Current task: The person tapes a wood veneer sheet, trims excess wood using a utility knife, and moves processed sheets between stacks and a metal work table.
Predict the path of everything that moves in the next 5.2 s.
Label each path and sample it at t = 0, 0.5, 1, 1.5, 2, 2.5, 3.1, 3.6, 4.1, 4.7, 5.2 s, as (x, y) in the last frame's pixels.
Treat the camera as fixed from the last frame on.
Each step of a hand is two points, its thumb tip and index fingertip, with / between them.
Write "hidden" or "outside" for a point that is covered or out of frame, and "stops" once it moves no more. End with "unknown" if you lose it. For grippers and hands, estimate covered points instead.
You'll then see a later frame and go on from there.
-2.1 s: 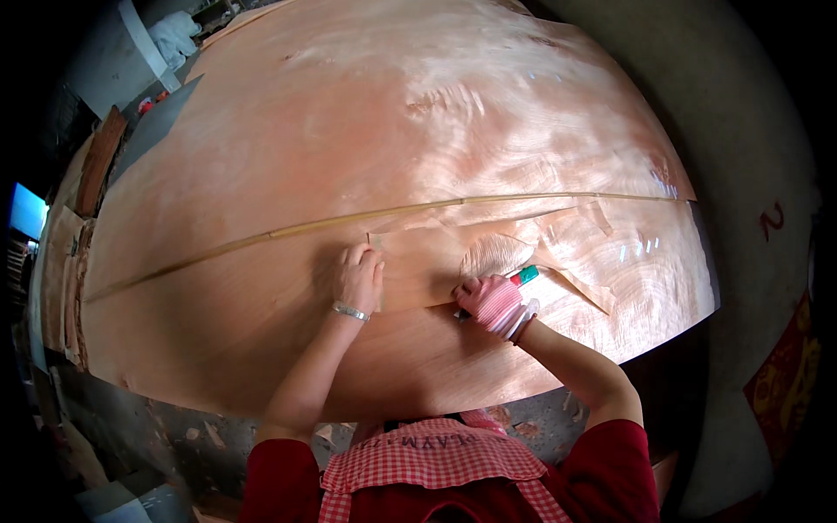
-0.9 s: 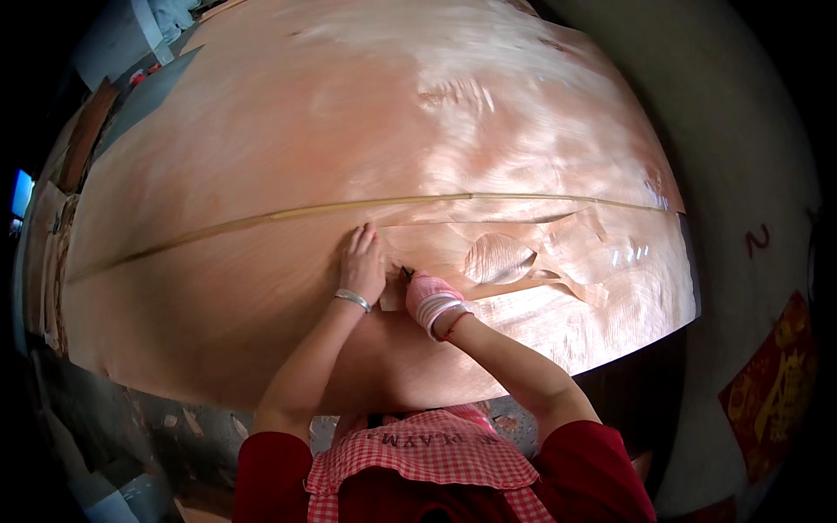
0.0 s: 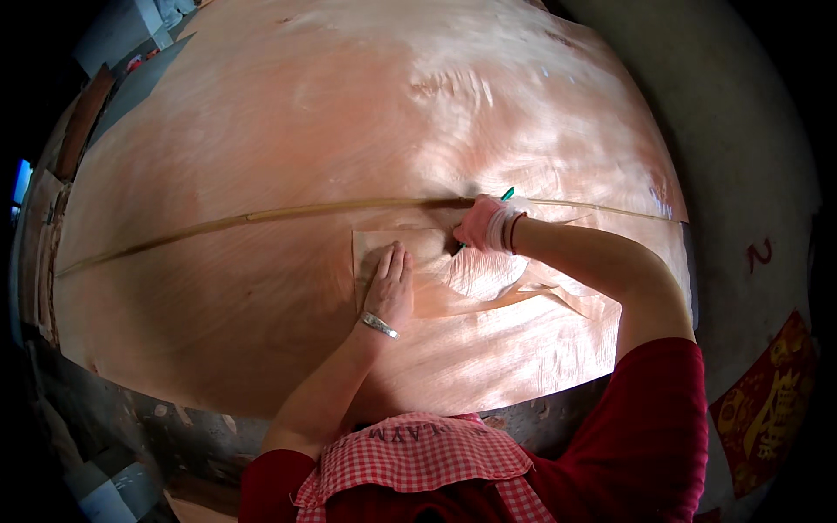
green and red utility knife: (481, 222) (396, 231) (452, 240) (472, 233) (447, 234) (445, 234) (442, 226) (448, 238) (438, 242) (150, 488) (181, 496)
ragged veneer scrap strip: (438, 272) (443, 268) (445, 270) (440, 264) (459, 275) (473, 277) (476, 293) (180, 265) (183, 278) stops
left hand: (405, 279)/(406, 254) (409, 278)/(408, 251) (410, 279)/(410, 253) (409, 275)/(410, 251) (409, 279)/(412, 250) (392, 272)/(387, 240) (393, 364)/(389, 356) (67, 323)/(52, 319) unknown
right hand: (476, 245)/(469, 238) (411, 237)/(411, 225) (457, 248)/(462, 240) (474, 241)/(479, 231) (426, 226)/(435, 240) (424, 222)/(431, 244) (427, 215)/(433, 221) (408, 220)/(430, 236) (416, 230)/(423, 238) (147, 505)/(122, 461) (174, 495)/(156, 483)

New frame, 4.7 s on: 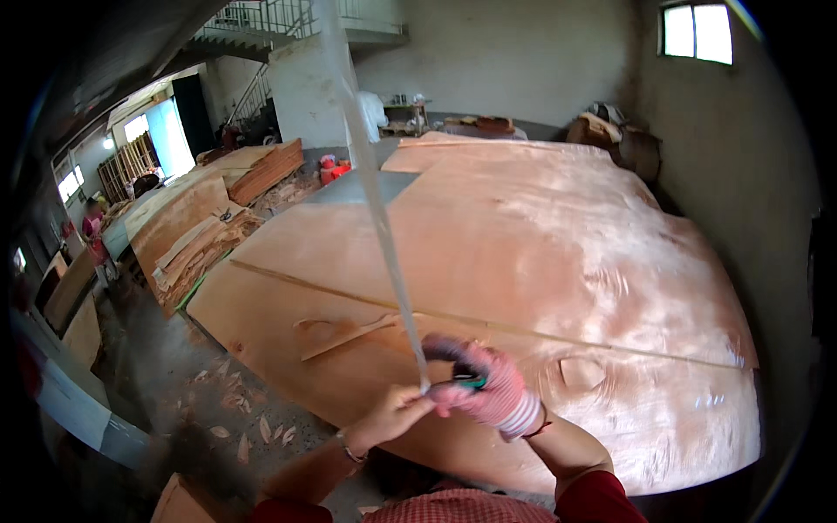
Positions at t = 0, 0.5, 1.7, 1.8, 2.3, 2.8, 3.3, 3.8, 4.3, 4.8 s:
green and red utility knife: (466, 380) (447, 417) (619, 388) (617, 388) (616, 399) (609, 375) (609, 378) (613, 394) (591, 419) (586, 420)
long white tape strip: (377, 209) (340, 254) hidden hidden hidden hidden hidden hidden hidden hidden
short white tape piece: hidden hidden (618, 385) (616, 388) (617, 389) (609, 373) (607, 377) (605, 381) (585, 396) (589, 395)
left hand: (435, 398)/(443, 407) (401, 338)/(407, 317) (590, 387)/(595, 383) (590, 386)/(596, 382) (593, 388)/(603, 383) (571, 384)/(578, 373) (572, 379)/(578, 367) (586, 385)/(583, 389) (565, 388)/(562, 390) (562, 405)/(573, 397)
right hand: (438, 394)/(431, 362) (434, 417)/(433, 398) (608, 386)/(607, 393) (606, 387)/(605, 394) (608, 399)/(608, 410) (598, 376)/(597, 385) (598, 380)/(601, 382) (599, 395)/(595, 399) (578, 419)/(577, 429) (577, 421)/(574, 430)

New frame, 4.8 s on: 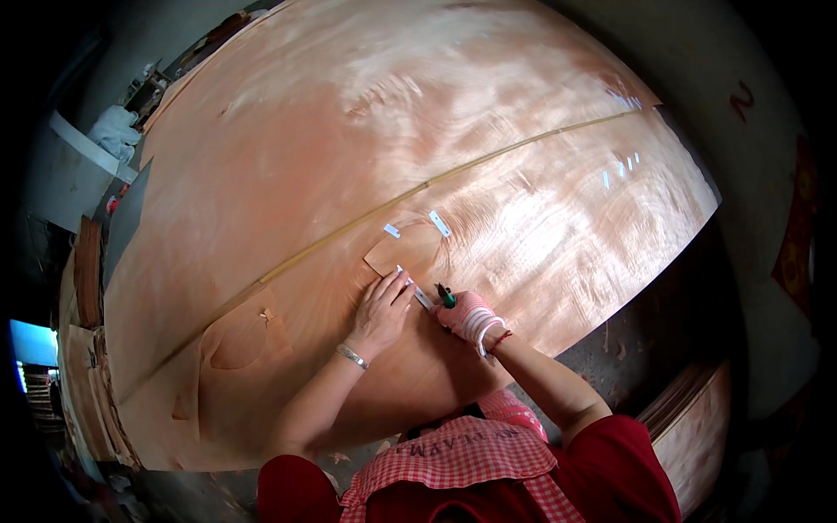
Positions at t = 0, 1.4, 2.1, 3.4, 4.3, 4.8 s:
green and red utility knife: (449, 299) (400, 273) (331, 388) (188, 416) (178, 486) (192, 467)
ragged veneer scrap strip: (229, 350) (229, 350) (229, 350) (245, 367) (243, 475) (248, 461)
short white tape piece: (417, 290) (372, 271) (334, 307) hidden hidden hidden
left hand: (405, 304)/(410, 285) (366, 273)/(365, 257) (324, 450)/(305, 435) (146, 464)/(134, 453) (119, 417)/(115, 409) (167, 467)/(168, 466)
right hand: (435, 311)/(444, 318) (399, 281)/(414, 286) (322, 399)/(335, 400) (187, 419)/(188, 412) (177, 488)/(180, 484) (190, 473)/(196, 467)

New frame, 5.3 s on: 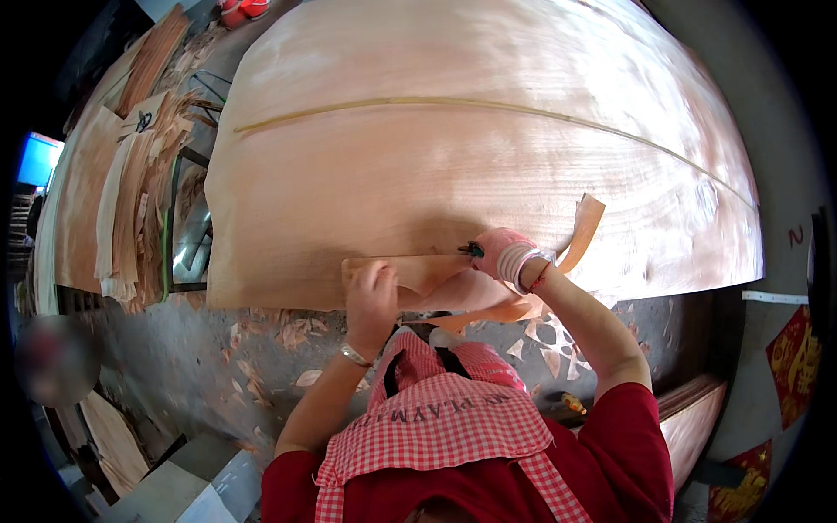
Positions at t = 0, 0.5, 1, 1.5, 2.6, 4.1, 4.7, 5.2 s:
green and red utility knife: (473, 250) (482, 211) (409, 278) (440, 268) (460, 250) (465, 271) (698, 368) (767, 346)
ragged veneer scrap strip: (458, 281) (463, 275) (482, 267) (463, 274) (453, 271) (417, 323) (444, 301) hidden
left hand: (389, 280)/(386, 268) (393, 277)/(386, 265) (380, 282)/(374, 261) (418, 299)/(421, 273) (422, 301)/(419, 274) (423, 289)/(420, 266) (387, 349)/(388, 344) (471, 390)/(477, 375)
right hand: (476, 263)/(480, 256) (484, 238)/(486, 223) (424, 292)/(427, 281) (459, 266)/(460, 260) (462, 266)/(473, 256) (471, 283)/(477, 279) (715, 347)/(711, 338) (781, 326)/(776, 321)

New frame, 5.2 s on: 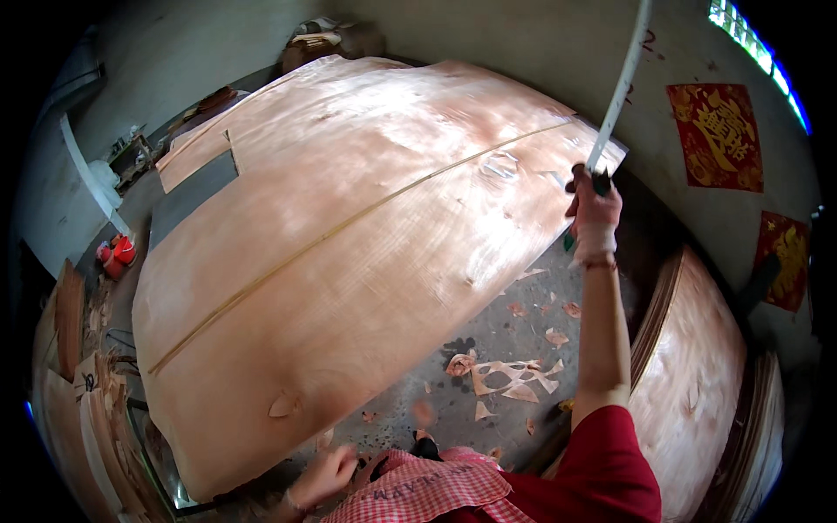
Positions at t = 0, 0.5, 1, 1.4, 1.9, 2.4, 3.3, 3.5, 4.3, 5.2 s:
green and red utility knife: (591, 199) (530, 296) (377, 446) (331, 400) (335, 405) (305, 400) (360, 474) (355, 499) (193, 462) (215, 522)
large wood veneer sheet: (379, 190) (379, 190) (379, 190) (379, 190) (379, 190) (379, 190) (379, 190) (379, 190) (379, 190) (312, 269)
long thin bamboo stick: (379, 203) (379, 203) (379, 203) (379, 203) (379, 203) (379, 203) (379, 203) (379, 203) (283, 347) (230, 340)
long white tape strip: (623, 85) (559, 95) (599, 110) stops
short white tape piece: hidden hidden hidden (302, 400) (303, 402) (276, 406) (277, 413) stops
left hand: (361, 462)/(361, 449) (494, 210)/(504, 212) (356, 439)/(357, 441) (301, 413)/(300, 402) (308, 413)/(307, 397) (274, 437)/(275, 427) (243, 519)/(248, 516) (222, 509)/(227, 506) (173, 443)/(176, 434) (123, 285)/(128, 284)
right hand: (581, 171)/(576, 175) (505, 274)/(502, 271) (364, 452)/(356, 428) (318, 408)/(328, 409) (327, 409)/(338, 407) (294, 407)/(307, 410) (344, 474)/(360, 476) (342, 499)/(356, 501) (192, 448)/(204, 440) (211, 509)/(211, 507)

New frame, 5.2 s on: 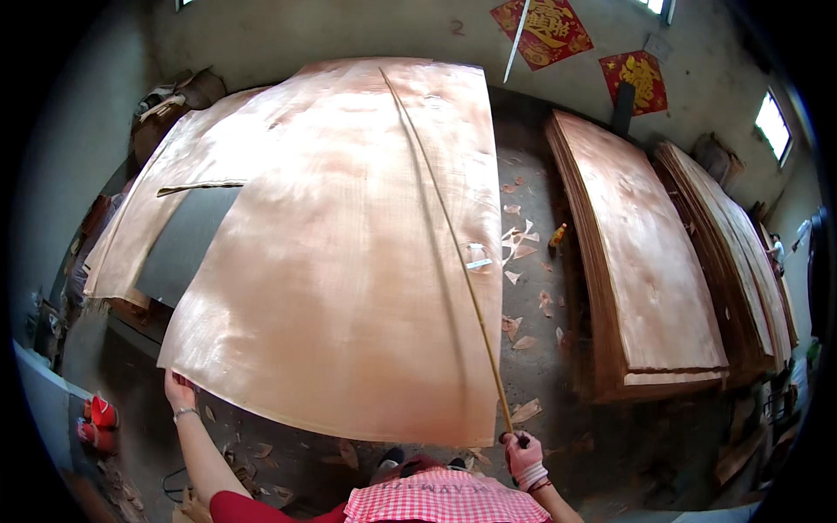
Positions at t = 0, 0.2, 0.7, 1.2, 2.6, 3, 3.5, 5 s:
green and red utility knife: (521, 441) (470, 437) (429, 444) (502, 421) (740, 355) (747, 346) (740, 337) (710, 373)
large wood veneer sheet: (366, 222) (388, 223) (417, 245) (453, 253) (647, 261) (670, 271) (679, 257) (658, 280)
long thin bamboo stick: (442, 209) (431, 220) (434, 416) hidden hidden hidden hidden hidden
left hand: (170, 367)/(175, 363) (227, 314)/(225, 313) (511, 357)/(514, 358) (465, 460)/(479, 457) (570, 317)/(570, 318) (620, 329)/(619, 326) (640, 339)/(637, 334) (618, 377)/(612, 377)
right hand: (505, 435)/(499, 440) (461, 432)/(467, 433) (425, 452)/(433, 415) (486, 406)/(483, 416) (738, 343)/(737, 351) (744, 338)/(745, 343) (738, 334)/(737, 334) (708, 371)/(708, 372)

